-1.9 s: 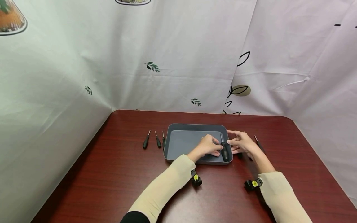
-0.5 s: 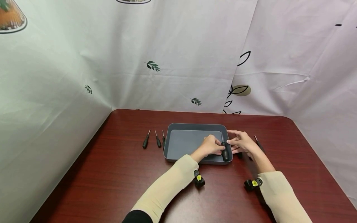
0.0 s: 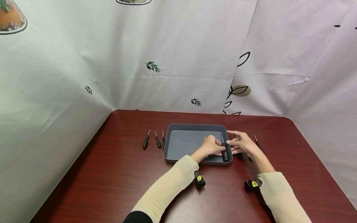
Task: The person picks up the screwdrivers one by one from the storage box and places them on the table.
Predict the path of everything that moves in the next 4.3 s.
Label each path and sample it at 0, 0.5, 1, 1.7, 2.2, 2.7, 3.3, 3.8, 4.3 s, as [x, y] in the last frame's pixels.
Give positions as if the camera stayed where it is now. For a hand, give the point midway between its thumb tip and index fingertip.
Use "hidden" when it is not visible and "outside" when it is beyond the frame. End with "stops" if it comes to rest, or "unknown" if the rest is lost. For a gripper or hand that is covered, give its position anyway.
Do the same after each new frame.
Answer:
large black-handled screwdriver: [224, 149] [224, 149] [225, 149] [225, 149] [224, 148] [222, 148] [219, 147] [216, 145] [213, 143]
left hand: [224, 149] [224, 149] [225, 149] [226, 149] [225, 149] [223, 147] [220, 146] [217, 144] [214, 143]

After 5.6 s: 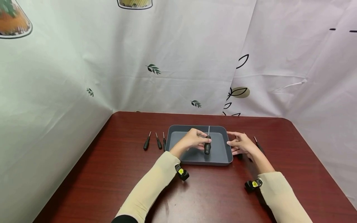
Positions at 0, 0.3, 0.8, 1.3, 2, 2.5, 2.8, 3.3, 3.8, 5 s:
large black-handled screwdriver: [208, 141] [206, 140] [201, 139] [195, 138] [188, 136] [181, 135] [177, 134] [169, 134] [161, 133] [141, 134]
left hand: [208, 140] [206, 139] [201, 137] [195, 136] [187, 134] [180, 133] [175, 133] [168, 132] [159, 131] [138, 133]

